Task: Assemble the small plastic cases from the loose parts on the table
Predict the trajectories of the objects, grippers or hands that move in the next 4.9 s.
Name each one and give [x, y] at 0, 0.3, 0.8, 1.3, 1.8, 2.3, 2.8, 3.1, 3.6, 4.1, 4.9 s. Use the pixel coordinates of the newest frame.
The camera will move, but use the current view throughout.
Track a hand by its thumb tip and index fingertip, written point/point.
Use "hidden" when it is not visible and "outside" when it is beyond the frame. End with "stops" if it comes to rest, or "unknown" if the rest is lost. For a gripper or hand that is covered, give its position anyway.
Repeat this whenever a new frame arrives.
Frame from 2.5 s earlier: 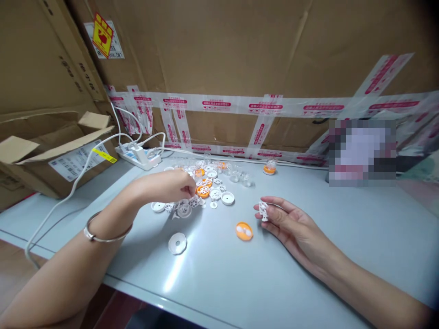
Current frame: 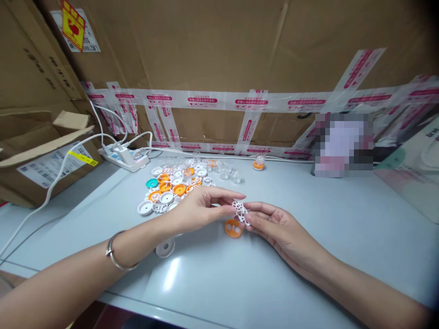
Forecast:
white lens basket holder: [243, 216] [243, 218] [243, 220] [242, 221] [239, 218] [248, 207] [247, 207] [246, 206] [247, 206] [242, 209] [240, 216]
white perforated basket flap: [237, 207] [238, 212] [236, 214] [236, 216] [233, 213] [190, 204] [197, 180] [200, 174] [206, 172] [232, 197] [236, 213]
left hand: [238, 211]/[246, 200] [237, 216]/[244, 210] [235, 215]/[243, 212] [235, 220]/[244, 215] [234, 218]/[239, 212] [186, 207]/[193, 205] [204, 182]/[207, 185] [203, 176]/[208, 176] [212, 171]/[211, 174] [228, 195]/[233, 191] [236, 219]/[244, 211]
right hand: [246, 215]/[239, 206] [245, 214]/[236, 204] [248, 214]/[238, 206] [248, 214]/[237, 210] [243, 223]/[232, 210] [251, 206]/[248, 206] [250, 204]/[250, 207] [251, 204]/[250, 205] [251, 204]/[250, 205] [246, 208]/[244, 205] [244, 219]/[236, 209]

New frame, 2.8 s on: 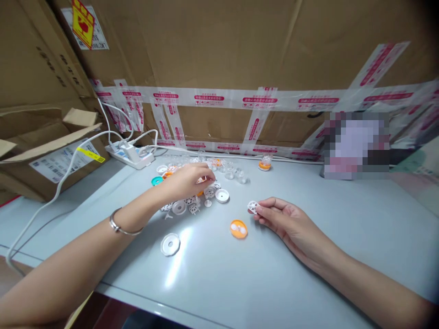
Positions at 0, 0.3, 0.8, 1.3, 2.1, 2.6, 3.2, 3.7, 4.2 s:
white lens basket holder: [253, 207] [253, 207] [253, 207] [249, 209] [247, 216] [247, 220] [247, 209] [246, 205] [244, 204]
white perforated basket flap: [202, 179] [205, 172] [212, 171] [238, 197] [242, 213] [245, 219] [247, 207] [245, 202] [244, 202]
left hand: [210, 181]/[212, 184] [208, 175]/[212, 175] [218, 170]/[217, 173] [234, 195]/[240, 190] [242, 219]/[250, 211] [246, 222]/[252, 217] [251, 213]/[247, 212] [246, 205]/[246, 201] [250, 209]/[249, 199]
right hand: [257, 204]/[256, 207] [257, 204]/[257, 206] [257, 205]/[256, 206] [253, 208]/[250, 205] [251, 219]/[242, 209] [249, 219]/[246, 213] [251, 212]/[248, 208] [254, 210]/[249, 206] [249, 214]/[251, 213]

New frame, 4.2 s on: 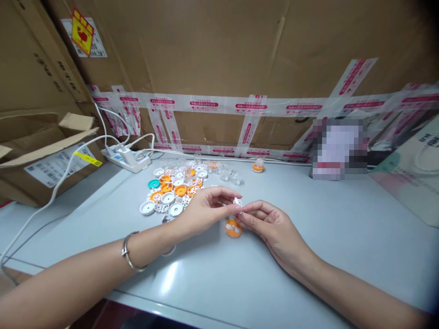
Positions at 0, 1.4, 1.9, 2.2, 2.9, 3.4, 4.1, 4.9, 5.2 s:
white lens basket holder: [237, 204] [248, 198] [243, 198] [243, 201] stops
white perforated basket flap: [237, 202] [247, 197] [243, 197] [242, 200] stops
white round disc insert: [217, 197] [217, 197] [217, 198] [218, 198] [230, 200] [232, 222] [234, 227] stops
left hand: [242, 209]/[242, 200] [198, 194]/[202, 197] [215, 208]/[221, 197] [218, 204]/[221, 195] [227, 203]/[240, 193] [237, 236]/[240, 219] [237, 242]/[239, 226] [231, 232]/[234, 226] [229, 234]/[241, 227]
right hand: [241, 213]/[244, 212] [250, 200]/[247, 200] [251, 202]/[243, 200] [250, 204]/[243, 198] [237, 243]/[240, 218] [235, 235]/[236, 224] [237, 237]/[232, 223] stops

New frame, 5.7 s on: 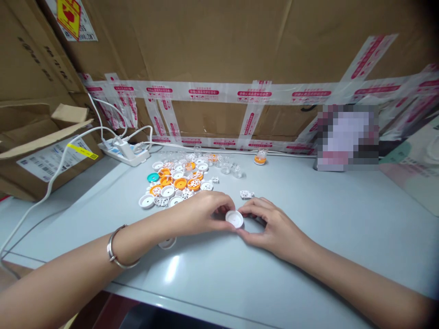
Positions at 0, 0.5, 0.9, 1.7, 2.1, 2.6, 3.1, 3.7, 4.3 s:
white lens basket holder: [246, 195] [246, 195] [246, 195] [243, 198] [229, 192] [232, 209] [234, 211] [236, 213] [238, 214]
white perforated basket flap: [245, 194] [245, 194] [245, 194] [242, 195] [229, 191] [232, 207] [234, 209] [236, 211] [239, 213]
left hand: [237, 230]/[237, 215] [232, 227]/[238, 216] [233, 230]/[238, 212] [241, 200]/[248, 186] [234, 199]/[237, 183] [233, 212]/[237, 208] [234, 213]/[238, 212] [236, 215]/[238, 214] [238, 218]/[239, 217]
right hand: [240, 229]/[235, 219] [240, 229]/[235, 215] [260, 192]/[258, 186] [247, 199]/[244, 207] [242, 211]/[240, 194] [234, 225]/[231, 213] [233, 226]/[231, 214] stops

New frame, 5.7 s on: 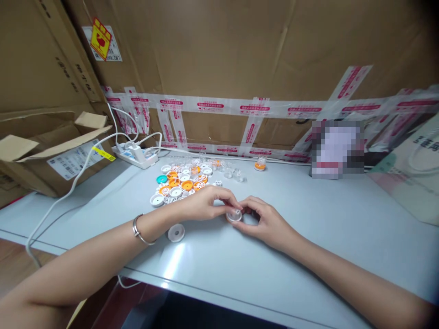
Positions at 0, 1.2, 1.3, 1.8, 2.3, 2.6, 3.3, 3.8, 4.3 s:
orange round cap: hidden hidden hidden hidden hidden hidden [241, 211] [251, 206] [250, 204]
white lens basket holder: [237, 213] [235, 207] [235, 209] [235, 208] [235, 207] [235, 205] [235, 198] [239, 202] [240, 197]
white round disc insert: [234, 217] [234, 210] [234, 211] [235, 213] [235, 215] [235, 216] [239, 207] [247, 204] [246, 202]
clear plastic cup: hidden [190, 167] [190, 168] [216, 174] [235, 204] [236, 206] [235, 198] [236, 202] [237, 196]
left hand: [236, 213]/[241, 213] [198, 172]/[196, 167] [197, 172]/[196, 168] [215, 174]/[217, 165] [236, 211]/[240, 203] [237, 212]/[242, 211] [237, 205]/[240, 193] [239, 206]/[242, 197] [241, 195]/[241, 190]
right hand: [235, 221]/[233, 213] [236, 218]/[232, 209] [236, 219]/[233, 208] [236, 221]/[235, 214] [235, 222]/[234, 215] [234, 221]/[234, 216] [238, 215]/[235, 205] [244, 211]/[243, 201] [247, 202]/[241, 199]

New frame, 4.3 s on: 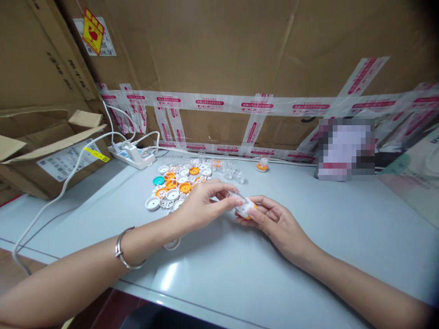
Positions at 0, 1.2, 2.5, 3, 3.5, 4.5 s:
white lens basket holder: [241, 203] [247, 191] [246, 190] [250, 191] [249, 193] [250, 195]
white round disc insert: [247, 209] [250, 204] [252, 202] [257, 206] [251, 206] [251, 206]
clear plastic cup: [238, 201] [247, 192] [246, 189] [250, 191] [249, 195] [250, 196]
left hand: [242, 200]/[242, 194] [254, 210]/[255, 205] [255, 205]/[256, 209] [261, 209]/[265, 213] [258, 213]/[259, 208] [258, 211]/[257, 203]
right hand: [249, 209]/[242, 204] [258, 204]/[246, 201] [260, 199]/[242, 216] [268, 200]/[256, 209] [261, 210]/[250, 212] [260, 207]/[254, 202]

